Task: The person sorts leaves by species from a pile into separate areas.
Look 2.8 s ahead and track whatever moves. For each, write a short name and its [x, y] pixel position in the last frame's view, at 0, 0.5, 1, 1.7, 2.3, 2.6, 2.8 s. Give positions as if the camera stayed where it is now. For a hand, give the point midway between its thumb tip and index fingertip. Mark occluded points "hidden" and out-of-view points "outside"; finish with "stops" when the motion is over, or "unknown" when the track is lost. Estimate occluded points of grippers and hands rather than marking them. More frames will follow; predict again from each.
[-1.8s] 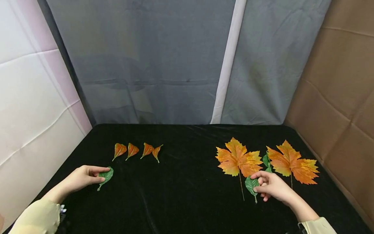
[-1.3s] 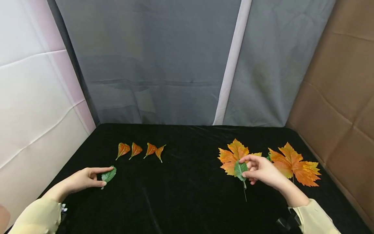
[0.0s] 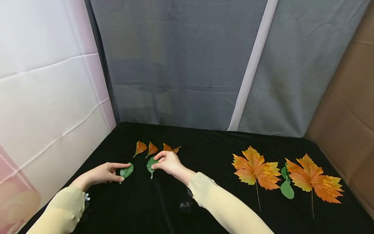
green oval leaf: [152, 164] [142, 170] stops
left hand: [120, 171] [120, 171] [120, 171] [120, 171] [118, 171] [120, 164] [128, 159]
right hand: [146, 164] [135, 168] [133, 172] [132, 173] [135, 172] [154, 172] [178, 171]

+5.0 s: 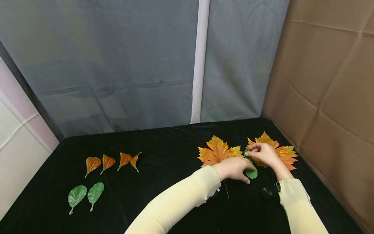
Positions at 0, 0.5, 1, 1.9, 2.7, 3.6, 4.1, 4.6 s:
green oval leaf: [251, 173] [253, 172] [251, 173] [252, 173] [242, 160] [229, 152] [224, 150] [216, 144]
green oval leaf: [248, 153] [246, 153] [247, 152] [249, 150] [249, 153] [240, 156] [236, 156] [237, 156]
left hand: [243, 175] [245, 175] [243, 177] [240, 173] [233, 159] [221, 150] [216, 148] [207, 143]
right hand: [239, 151] [239, 152] [242, 152] [243, 146] [240, 150] [230, 152] stops

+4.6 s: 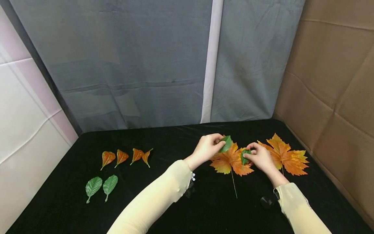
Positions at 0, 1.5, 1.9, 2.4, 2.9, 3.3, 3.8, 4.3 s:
green oval leaf: [226, 144] [164, 149] [142, 153] [127, 176] [126, 182] stops
green oval leaf: [246, 156] [246, 156] [246, 156] [247, 157] [248, 156] [248, 155] [240, 152] [206, 155]
left hand: [216, 142] [157, 147] [135, 151] [121, 173] [121, 180] [121, 181] stops
right hand: [236, 151] [235, 153] [235, 154] [235, 154] [237, 153] [237, 153] [228, 150] [195, 154]

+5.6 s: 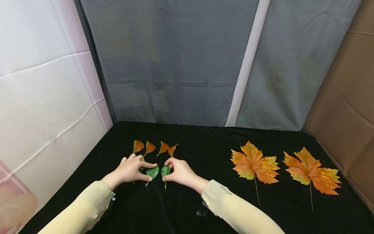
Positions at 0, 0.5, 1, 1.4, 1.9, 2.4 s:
left hand: [147, 172] [147, 172] [148, 171] [148, 172] [149, 169] [168, 155]
right hand: [156, 172] [156, 172] [157, 173] [157, 172] [157, 170] [178, 167]

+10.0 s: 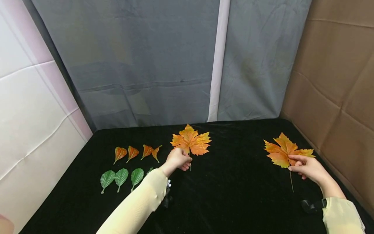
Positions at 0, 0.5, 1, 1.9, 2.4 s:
left hand: [183, 160] [184, 161] [182, 150] [185, 147] [185, 148]

